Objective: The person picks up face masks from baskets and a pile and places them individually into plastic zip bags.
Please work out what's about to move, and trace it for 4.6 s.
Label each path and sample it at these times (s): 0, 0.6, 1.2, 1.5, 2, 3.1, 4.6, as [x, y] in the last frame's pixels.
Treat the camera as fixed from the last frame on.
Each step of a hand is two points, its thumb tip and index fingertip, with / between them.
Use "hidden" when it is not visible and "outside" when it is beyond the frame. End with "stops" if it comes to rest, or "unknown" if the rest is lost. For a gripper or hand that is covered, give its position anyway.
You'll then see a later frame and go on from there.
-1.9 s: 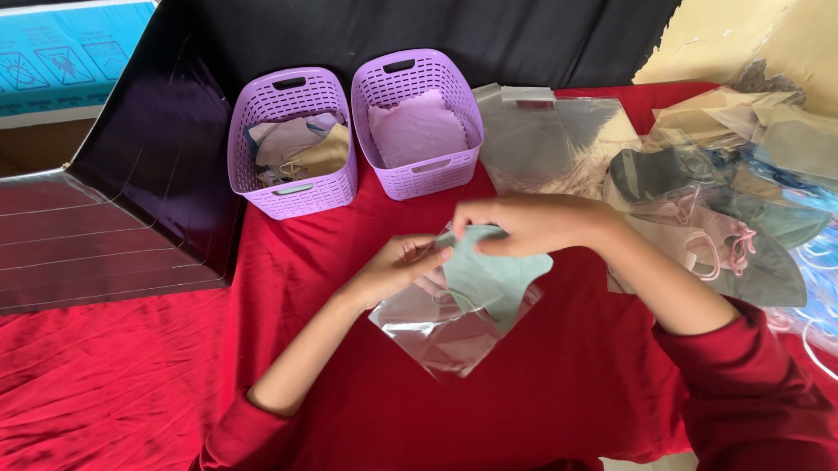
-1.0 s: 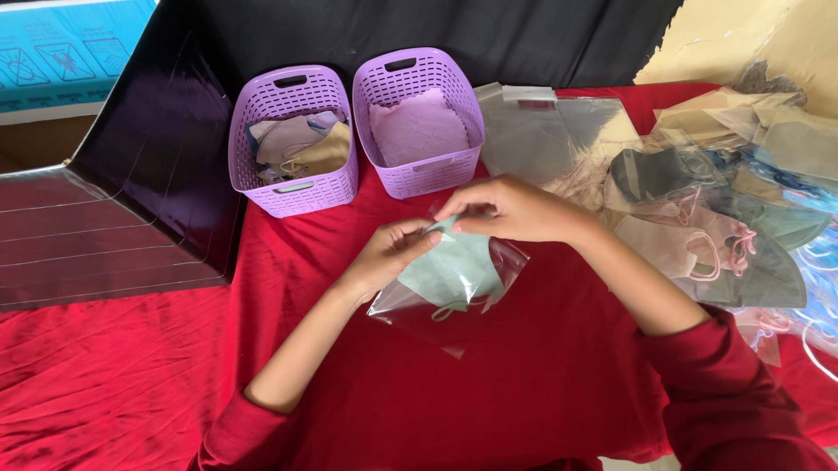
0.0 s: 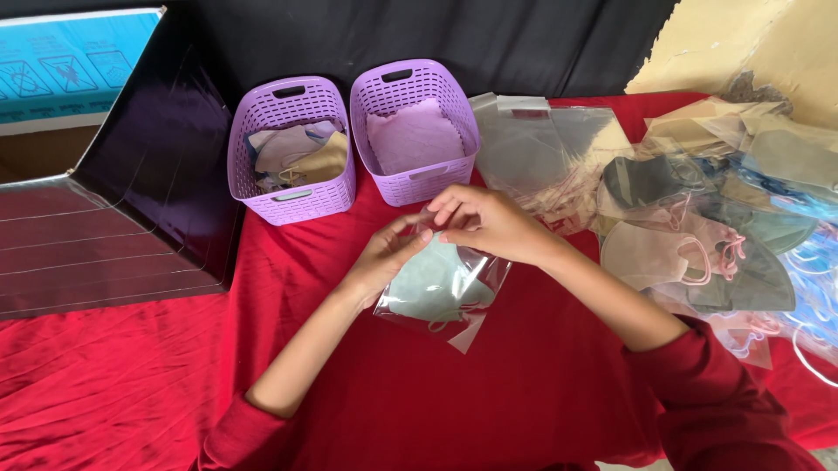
mint green face mask: [432, 281] [430, 277] [442, 275] [475, 249] [698, 235] stops
clear plastic zip bag: [441, 288] [431, 260] [438, 258] [480, 242] [698, 235] stops
beige face mask: [322, 161] [322, 161] [322, 161] [322, 161] [322, 161] [331, 153] [504, 302]
left hand: [430, 231]/[434, 214] [423, 238]/[406, 198] [439, 253]/[426, 224] [421, 246]/[416, 217] [426, 249]/[413, 218] [330, 171]/[316, 152] [475, 307]/[486, 286]
right hand: [442, 239]/[429, 208] [442, 243]/[428, 212] [462, 249]/[462, 209] [518, 230]/[522, 196] [784, 214]/[792, 165] [454, 281]/[442, 252] [530, 204]/[528, 203]

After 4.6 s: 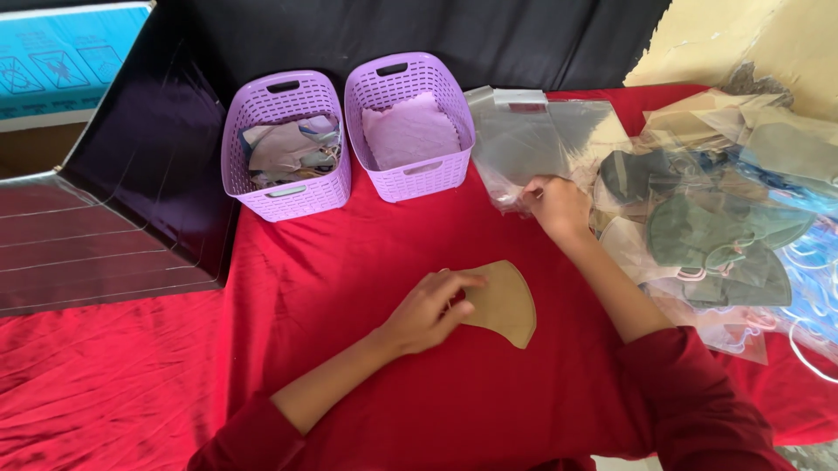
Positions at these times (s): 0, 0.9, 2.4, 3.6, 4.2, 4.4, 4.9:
beige face mask: [500, 302] [500, 302] [525, 249] [483, 263] [489, 277] [491, 292] [486, 303]
clear plastic zip bag: hidden [424, 302] [452, 294] [461, 322] stops
left hand: [470, 304]/[483, 283] [378, 226]/[458, 266] [438, 274]/[455, 261] [449, 304]/[462, 283] [450, 302]/[456, 288] [452, 304]/[459, 289] [457, 300]/[463, 291]
right hand: [529, 199]/[526, 198] [475, 318]/[464, 319] [543, 238]/[538, 227] [477, 235]/[464, 227] [477, 251]/[461, 242] [474, 270]/[457, 256] [468, 266]/[441, 266]

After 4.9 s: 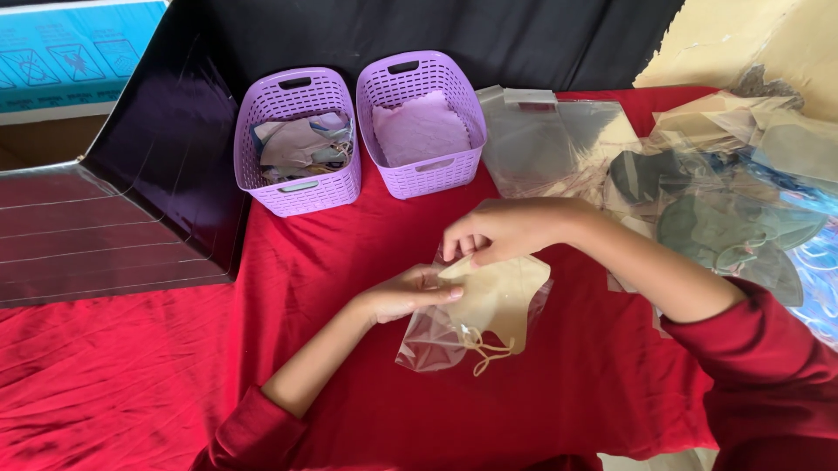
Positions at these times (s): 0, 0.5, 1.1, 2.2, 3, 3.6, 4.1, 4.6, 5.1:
beige face mask: [495, 298] [481, 305] [473, 311] [458, 321] [452, 320] [443, 278] [445, 276] [642, 149] [727, 145]
clear plastic zip bag: [469, 315] [471, 317] [473, 320] [469, 314] [463, 309] [443, 271] [444, 267] [657, 145] [737, 142]
left hand: [464, 297]/[469, 289] [458, 295]/[461, 294] [450, 290]/[456, 284] [455, 281]/[462, 272] [451, 274]/[457, 265] [453, 271]/[430, 228] [429, 245]/[416, 223] [400, 235]/[401, 214] [402, 232]/[406, 215]
right hand: [476, 262]/[450, 262] [474, 265]/[458, 265] [459, 268]/[450, 273] [451, 271]/[428, 257] [443, 256]/[425, 249] [441, 272]/[435, 229] [457, 253]/[467, 206] [714, 156]/[724, 117] unknown

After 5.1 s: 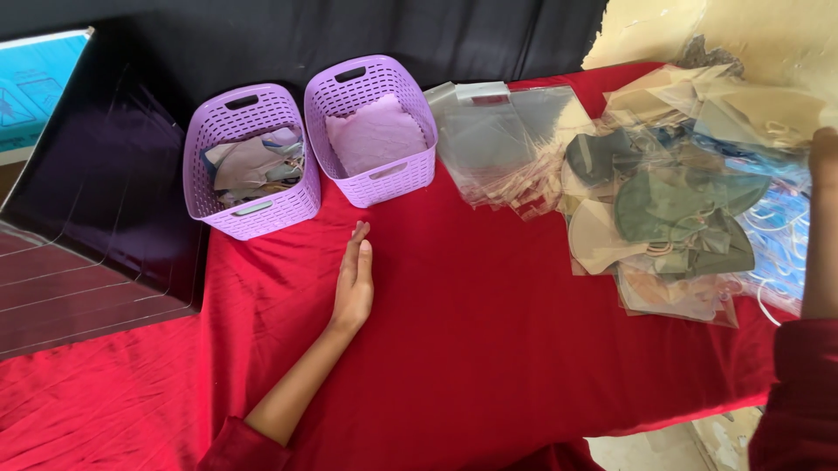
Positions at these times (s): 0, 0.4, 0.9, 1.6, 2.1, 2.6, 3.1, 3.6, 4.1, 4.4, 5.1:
beige face mask: [657, 124] [730, 114] stops
clear plastic zip bag: [665, 122] [730, 114] stops
pale pink face mask: [245, 164] [245, 164] [263, 156] [258, 155] [234, 119] [421, 295] [459, 334] stops
clear plastic zip bag: hidden hidden hidden hidden hidden hidden hidden [471, 173] [400, 312] [426, 288] [417, 269]
left hand: [365, 243]/[368, 224] [380, 246]/[372, 227] [251, 158]/[243, 159] [246, 171]/[242, 164] [213, 115]/[204, 110] [428, 262]/[445, 236] [446, 267]/[455, 247] [398, 228]/[436, 232] [397, 245]/[437, 250] [420, 263]/[434, 256] [397, 244]/[407, 232]

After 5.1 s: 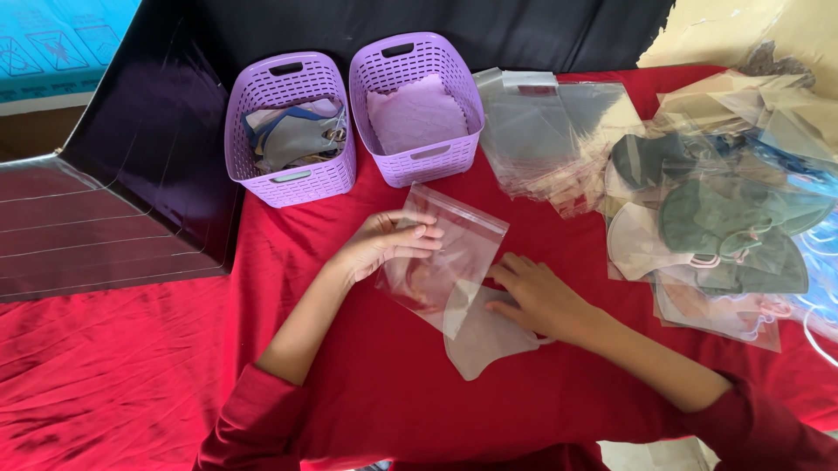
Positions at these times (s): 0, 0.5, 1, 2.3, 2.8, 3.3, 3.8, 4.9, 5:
pale pink face mask: [482, 332] [490, 312] [492, 276] [492, 147] [491, 184] [485, 197] [482, 223] [454, 254] [454, 256]
clear plastic zip bag: [443, 258] [427, 257] [421, 251] [461, 251] [458, 255] [454, 255] [455, 270] stops
left hand: [426, 230]/[436, 219] [421, 228]/[423, 215] [416, 221]/[423, 218] [443, 245]/[456, 221] [443, 253]/[459, 225] [441, 244]/[454, 225] [445, 245]/[457, 233] [440, 235]/[450, 228] [441, 236]/[450, 229]
right hand: [490, 307]/[488, 281] [508, 290]/[498, 278] [487, 307]/[494, 276] [550, 141]/[547, 128] [540, 174]/[545, 158] [529, 198]/[539, 172] [527, 210]/[512, 204] [475, 216]/[470, 207] [473, 220]/[468, 209]

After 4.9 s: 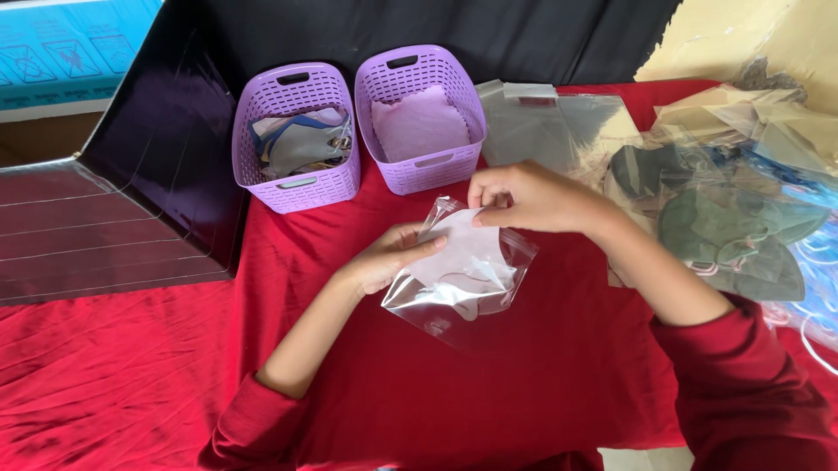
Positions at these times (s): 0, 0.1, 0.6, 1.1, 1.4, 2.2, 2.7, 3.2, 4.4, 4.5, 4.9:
pale pink face mask: [461, 259] [460, 261] [452, 279] [439, 258] [446, 269] [474, 239] outside hidden hidden hidden hidden
clear plastic zip bag: [458, 275] [460, 274] [461, 271] [444, 247] [445, 253] [477, 231] outside hidden hidden hidden hidden
grey face mask: [300, 148] [300, 148] [300, 148] [300, 148] [300, 148] [300, 148] [300, 148] [300, 148] [293, 139] [287, 132] [436, 96]
left hand: [445, 241]/[454, 235] [445, 242]/[454, 236] [454, 239]/[463, 230] [427, 210]/[408, 191] [455, 256]/[447, 221] [442, 239]/[432, 204] [448, 240]/[440, 210] [450, 243]/[438, 214] [257, 157]/[251, 149] [248, 145]/[248, 141] [400, 163]/[405, 173]
right hand: [480, 223]/[475, 214] [478, 227]/[473, 216] [472, 230]/[463, 228] [468, 191]/[458, 185] [445, 266]/[447, 228] [516, 216]/[526, 162] outside [737, 139]/[784, 114] [475, 290]/[458, 263] [475, 290]/[458, 262] [498, 235]/[493, 223]

